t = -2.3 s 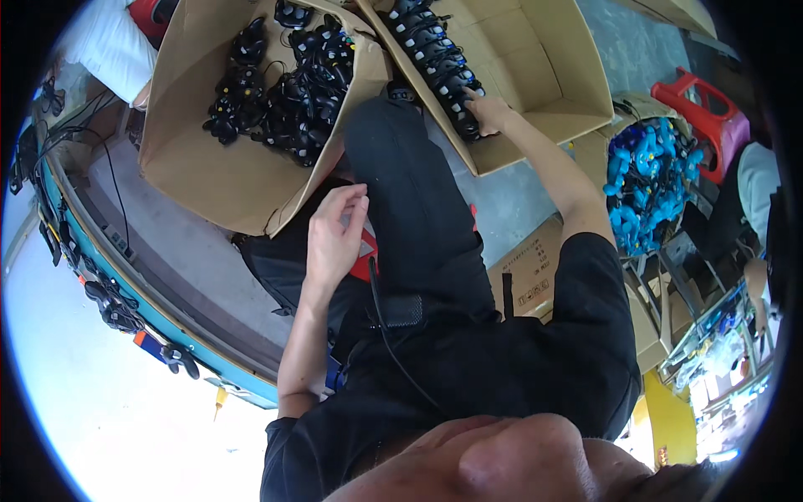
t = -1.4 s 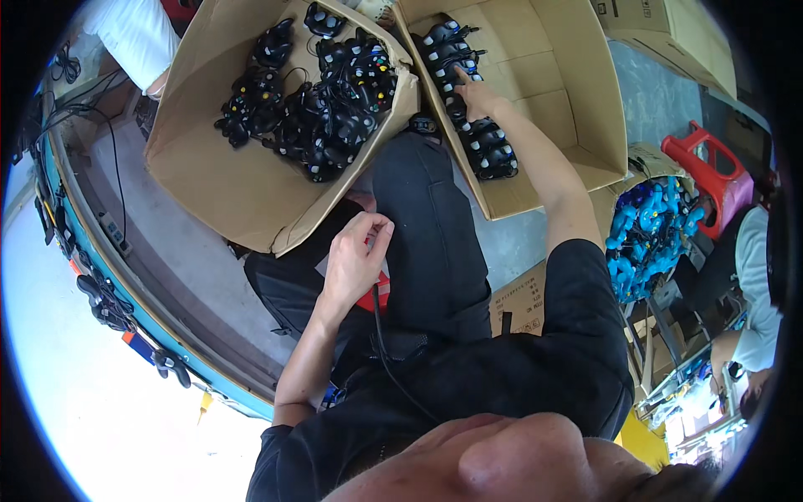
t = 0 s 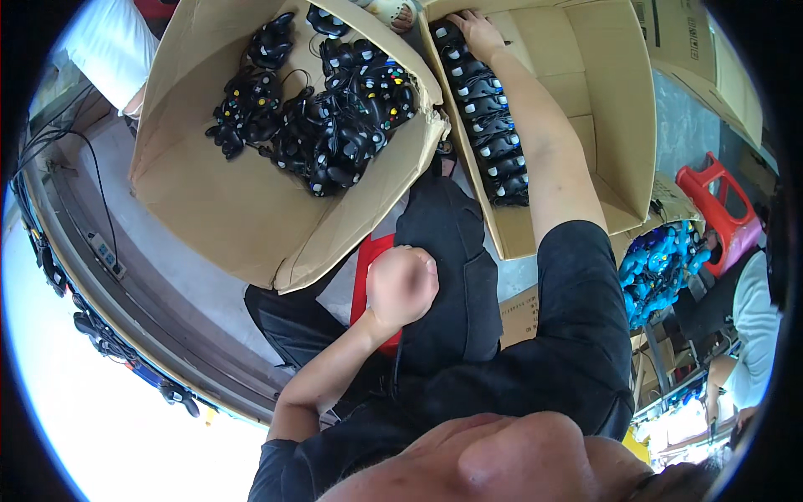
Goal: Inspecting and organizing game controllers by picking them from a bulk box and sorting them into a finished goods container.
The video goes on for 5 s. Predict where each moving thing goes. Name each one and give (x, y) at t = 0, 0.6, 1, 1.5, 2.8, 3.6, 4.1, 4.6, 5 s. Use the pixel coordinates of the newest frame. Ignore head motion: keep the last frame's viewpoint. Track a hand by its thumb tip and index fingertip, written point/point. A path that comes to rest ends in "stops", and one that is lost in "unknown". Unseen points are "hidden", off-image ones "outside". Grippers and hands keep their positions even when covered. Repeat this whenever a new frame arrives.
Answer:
left hand: (430, 259)/(426, 261) (432, 263)/(428, 264) (431, 263)/(427, 263) (431, 262)/(427, 264) (417, 254)/(415, 257) (417, 251)/(414, 254) (417, 249)/(414, 249) stops
right hand: (472, 36)/(450, 14) (459, 34)/(482, 13) (453, 38)/(475, 21) (456, 33)/(480, 26) (539, 76)/(524, 86) (559, 142)/(534, 140) (545, 170)/(539, 170) (505, 186)/(533, 179) (496, 179)/(523, 168)

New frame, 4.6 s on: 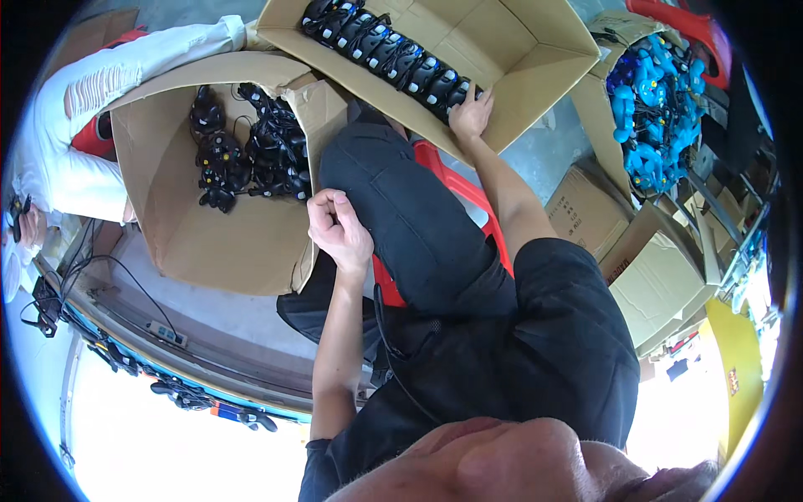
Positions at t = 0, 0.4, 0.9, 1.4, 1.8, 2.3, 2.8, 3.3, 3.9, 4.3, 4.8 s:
black wired game controller: (257, 419) (257, 419) (257, 419) (257, 419) (257, 419) (257, 419) (250, 416) (288, 491) outside (369, 486) (330, 363)
left hand: (337, 193)/(341, 195) (337, 192)/(340, 196) (338, 194)/(342, 197) (342, 194)/(344, 197) (347, 190)/(348, 192) (291, 305)/(282, 298) (248, 401)/(251, 408) (280, 498)/(275, 483) (331, 456)/(340, 430) (311, 462)/(290, 447) (386, 399)/(373, 375)
right hand: (458, 103)/(479, 81) (449, 102)/(468, 78) (419, 89)/(427, 56) (396, 72)/(396, 35) (367, 55)/(355, 22) (391, 41)/(389, 30) (382, 142)/(364, 122) outside outside/(261, 487) (385, 470)/(302, 460) (348, 316)/(318, 291)

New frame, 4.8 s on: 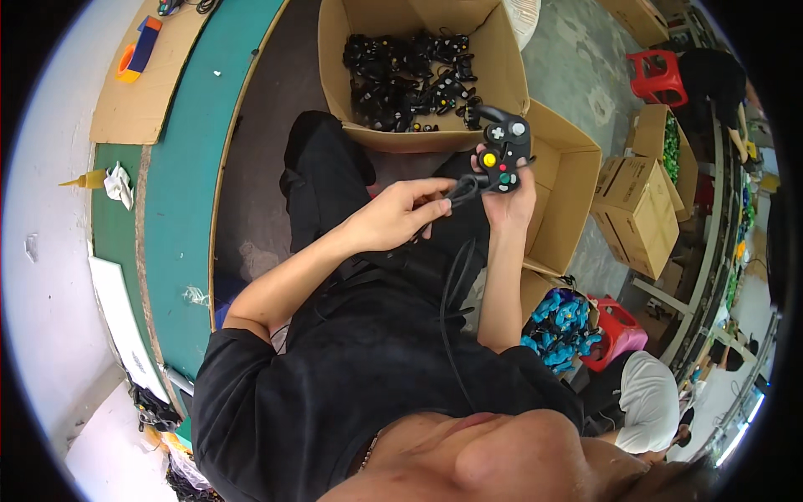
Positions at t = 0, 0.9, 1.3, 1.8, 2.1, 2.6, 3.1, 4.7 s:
black wired game controller: (503, 148) (544, 149) (563, 181) (509, 231) (495, 235) (503, 244) hidden hidden
left hand: (448, 207)/(459, 188) (500, 159)/(501, 135) (501, 157)/(507, 142) (466, 157)/(469, 151) (459, 166)/(462, 162) (461, 165)/(462, 159) (367, 28)/(366, 19) unknown
right hand: (523, 160)/(502, 141) (503, 180)/(527, 147) (541, 201)/(558, 187) (507, 245)/(508, 231) (494, 247)/(493, 239) (482, 244)/(485, 239) (489, 245)/(496, 233) (344, 35)/outside

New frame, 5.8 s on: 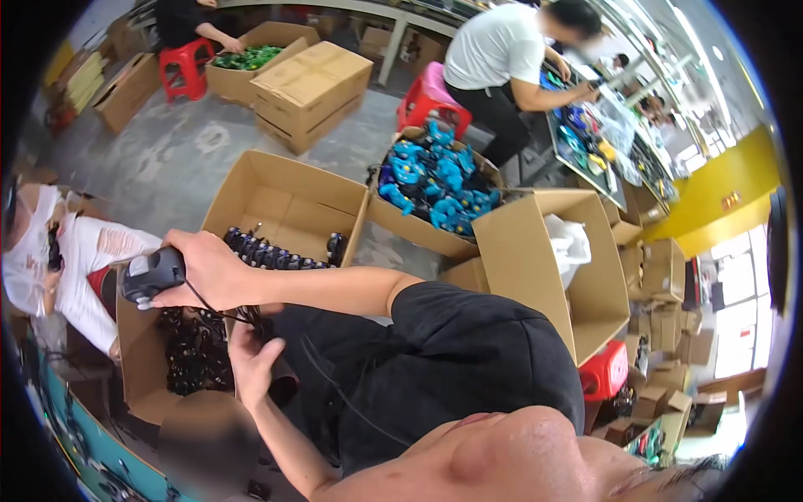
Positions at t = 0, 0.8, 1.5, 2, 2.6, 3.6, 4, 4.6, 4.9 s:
black wired game controller: (153, 276) (204, 281) (218, 296) (207, 284) (209, 299) (219, 244) (221, 252) (215, 264) (219, 262)
left hand: (273, 336)/(253, 306) (245, 363)/(237, 346) (184, 348)/(168, 340) (201, 346)/(165, 337) (196, 339)/(176, 325) (203, 310)/(199, 285) (209, 309)/(206, 293) (194, 312)/(196, 297) (184, 311)/(198, 292)
right hand: (163, 306)/(170, 256) (205, 301)/(195, 265) (216, 321)/(195, 295) (216, 314)/(186, 293) (219, 324)/(207, 332) (222, 235)/(199, 249) (227, 241)/(205, 245) (225, 251)/(209, 255) (234, 247)/(213, 248)

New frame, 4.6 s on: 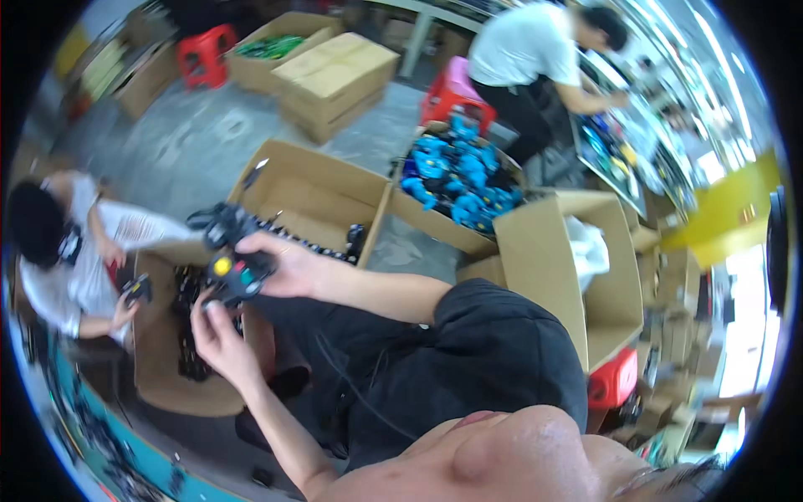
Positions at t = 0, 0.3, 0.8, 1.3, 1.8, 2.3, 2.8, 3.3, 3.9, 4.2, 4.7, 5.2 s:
black wired game controller: (231, 254) (237, 252) (236, 266) (237, 281) (244, 290) (238, 248) (254, 241) (256, 249) (238, 270) (254, 254) (335, 198) (348, 247)
left hand: (208, 302)/(211, 286) (198, 301)/(212, 281) (236, 280)/(196, 253) (218, 272)/(206, 253) (217, 287)/(198, 268) (258, 290)/(241, 277) (283, 306)/(271, 291) (236, 300)/(230, 280) (238, 289)/(210, 270) (255, 280)/(228, 254) (250, 305)/(248, 299) (265, 326)/(266, 326)
right hand: (244, 242)/(226, 244) (253, 238)/(231, 238) (245, 283)/(229, 265) (249, 317)/(227, 277) (246, 301)/(236, 286) (249, 249)/(243, 237) (285, 235)/(252, 227) (281, 259)/(243, 231) (263, 268)/(240, 266) (273, 265)/(255, 268) (346, 200)/(336, 190) (355, 240)/(341, 236)

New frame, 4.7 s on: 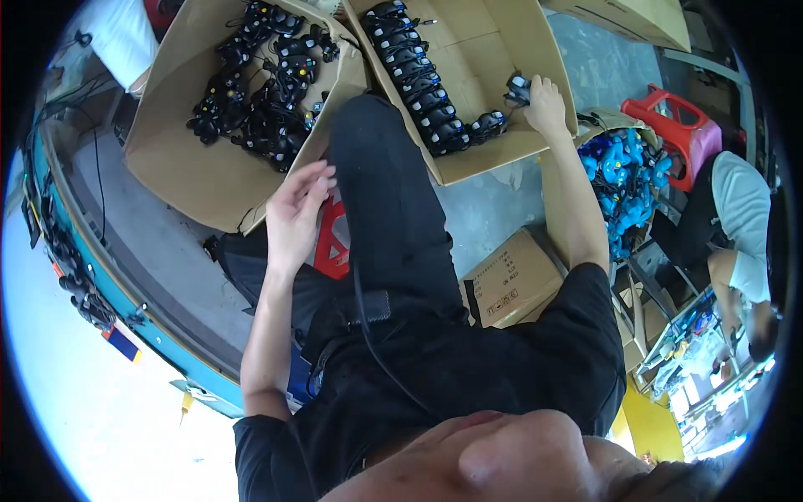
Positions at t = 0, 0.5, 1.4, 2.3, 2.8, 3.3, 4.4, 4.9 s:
black wired game controller: (519, 90) (473, 118) (481, 115) hidden hidden hidden hidden hidden
black wired game controller: (93, 307) (93, 307) (93, 307) (93, 307) (89, 304) (105, 356) hidden hidden
black wired game controller: (76, 289) (76, 289) (76, 289) (76, 289) (76, 289) (116, 351) (142, 396) (139, 391)
left hand: (324, 184)/(325, 164) (326, 200)/(326, 191) (326, 206)/(323, 194) (148, 276)/(145, 275) (103, 298)/(96, 313) (95, 357)/(102, 348) (92, 456)/(102, 477) (87, 456)/(93, 474)
right hand: (528, 104)/(530, 86) (485, 120)/(476, 101) (475, 124)/(472, 105) (472, 107)/(474, 76) (482, 104)/(491, 84) (447, 92)/(448, 69) (211, 289)/(187, 280) (189, 317)/(169, 311)

